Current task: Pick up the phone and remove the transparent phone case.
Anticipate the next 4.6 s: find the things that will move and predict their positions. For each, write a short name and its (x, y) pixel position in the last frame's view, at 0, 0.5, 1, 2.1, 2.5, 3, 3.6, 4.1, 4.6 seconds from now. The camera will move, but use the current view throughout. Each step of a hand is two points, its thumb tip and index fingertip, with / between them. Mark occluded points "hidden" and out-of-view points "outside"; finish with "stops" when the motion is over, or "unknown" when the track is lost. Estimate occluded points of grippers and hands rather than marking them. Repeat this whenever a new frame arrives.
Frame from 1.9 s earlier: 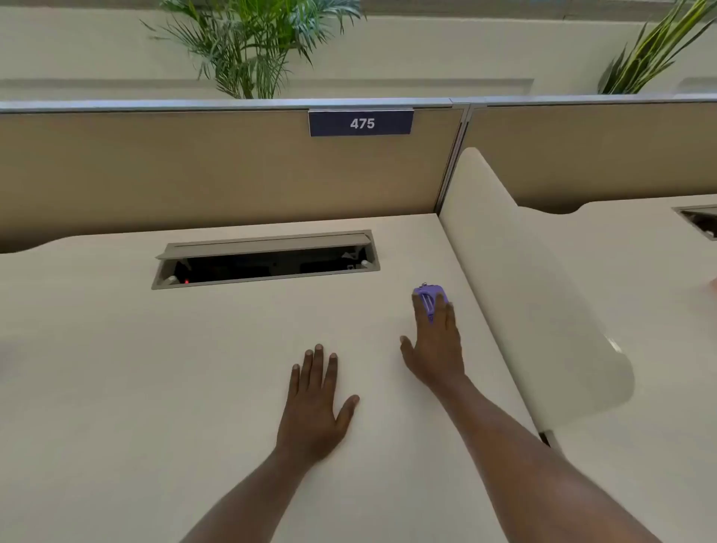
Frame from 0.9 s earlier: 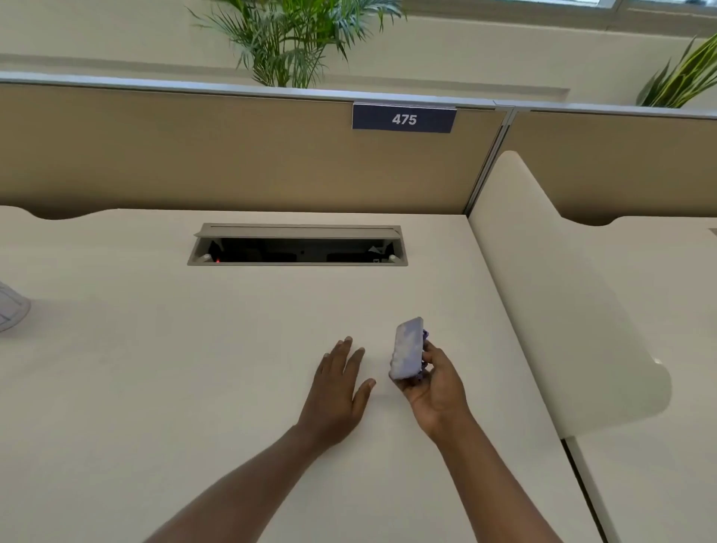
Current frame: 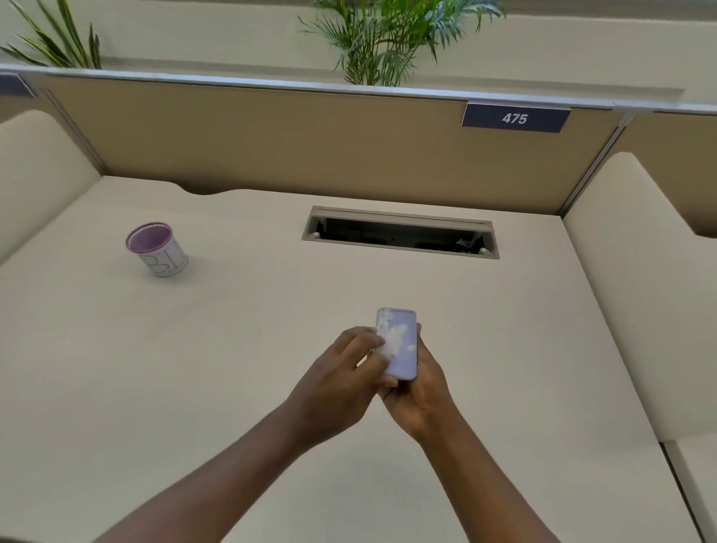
purple phone-like hole punch: (397, 345) (377, 364) (400, 382) (432, 390) (434, 386) (438, 380) (440, 380) (458, 380) (476, 390)
transparent plastic case: (397, 344) (376, 358) (391, 373) (413, 374) (414, 370) (418, 364) (412, 355) (414, 291) (381, 333)
left hand: (386, 367)/(378, 358) (400, 407)/(383, 322) (396, 347)/(395, 337) (412, 339)/(415, 349) (414, 335)/(418, 344) (416, 325)/(418, 337) (405, 321)/(405, 331) (396, 278)/(401, 281) (380, 347)/(381, 352)
right hand: (409, 324)/(378, 330) (393, 334)/(360, 336) (411, 352)/(379, 357) (439, 362)/(403, 364) (443, 361)/(403, 359) (446, 354)/(415, 352) (442, 354)/(401, 362) (461, 359)/(425, 363) (482, 370)/(444, 373)

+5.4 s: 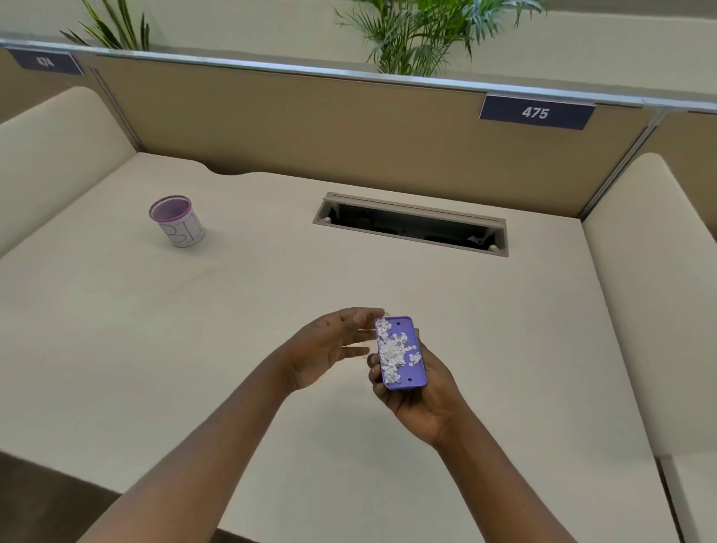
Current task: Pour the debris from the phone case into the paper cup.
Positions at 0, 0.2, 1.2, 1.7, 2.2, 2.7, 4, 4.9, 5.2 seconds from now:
purple phone-like hole punch: (401, 353) (363, 339) (209, 249) (150, 208) (130, 189) (142, 189) (151, 193) (158, 196) (137, 182)
left hand: (365, 315)/(382, 313) (337, 309)/(361, 298) (181, 240)/(204, 230) (129, 207)/(145, 199) (118, 193)/(120, 179) (132, 193)/(136, 178) (147, 200)/(155, 178) (153, 203)/(161, 179) (129, 187)/(126, 168)
right hand: (405, 332)/(372, 341) (367, 315)/(331, 333) (243, 245)/(218, 270) (182, 265)/(202, 252) (171, 306)/(200, 259) stops

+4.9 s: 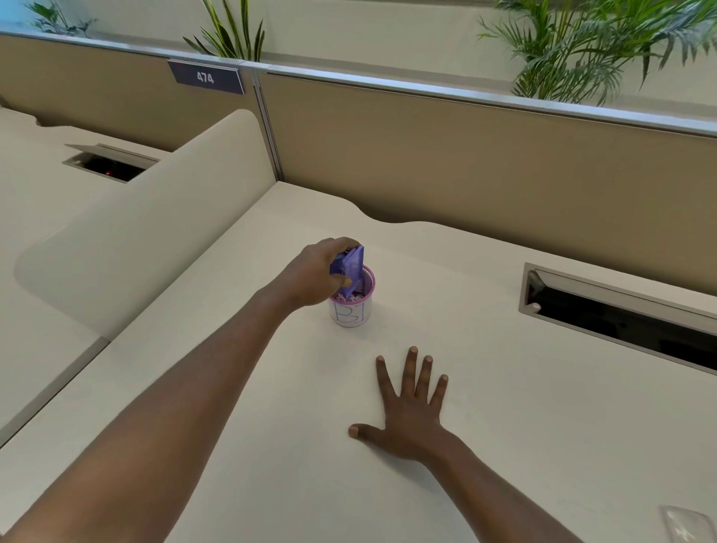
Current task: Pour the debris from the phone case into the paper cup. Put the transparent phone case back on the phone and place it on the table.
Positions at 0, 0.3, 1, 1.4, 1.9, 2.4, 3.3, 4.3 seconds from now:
purple phone-like hole punch: (351, 271) (334, 255) (461, 372) (600, 469) outside outside outside outside
transparent plastic case: (688, 526) (688, 526) (688, 526) (688, 526) (688, 526) outside outside outside
left hand: (345, 280)/(358, 248) (327, 263)/(322, 233) (445, 364)/(450, 334) (591, 455)/(585, 432) outside/(669, 486) outside/(690, 498) outside outside
right hand: (349, 430)/(383, 357) (351, 430)/(385, 356) (502, 367)/(457, 374) (629, 452)/(568, 432) outside outside outside outside

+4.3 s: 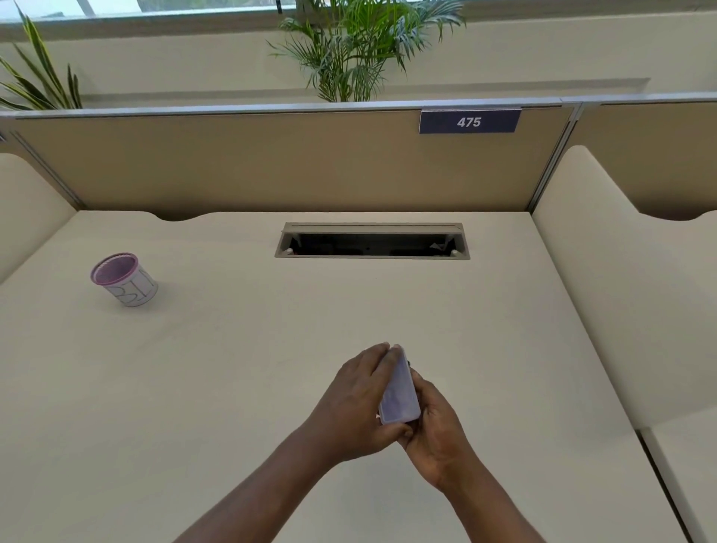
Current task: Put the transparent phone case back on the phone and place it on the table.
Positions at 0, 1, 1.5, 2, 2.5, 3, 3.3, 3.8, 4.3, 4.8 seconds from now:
purple phone-like hole punch: (400, 389) (385, 372) (377, 370) (381, 357) (383, 341) (385, 343) (384, 341) (385, 361) (395, 366) (392, 364)
transparent plastic case: (398, 386) (385, 372) (377, 370) (381, 355) (383, 340) (384, 341) (384, 340) (385, 361) (395, 366) (391, 363)
left hand: (409, 419)/(396, 344) (365, 334)/(374, 344) (370, 353)/(357, 355) (348, 345)/(362, 333) (384, 351)/(363, 315) (360, 355)/(362, 320) (351, 354)/(361, 333) (356, 339)/(357, 349) (364, 344)/(363, 352) (356, 350)/(364, 351)
right hand: (410, 370)/(386, 363) (412, 356)/(394, 349) (405, 362)/(391, 357) (411, 359)/(401, 334) (391, 352)/(402, 314) (404, 359)/(400, 325) (417, 350)/(400, 329) (407, 346)/(398, 352) (410, 354)/(405, 355) (421, 354)/(405, 349)

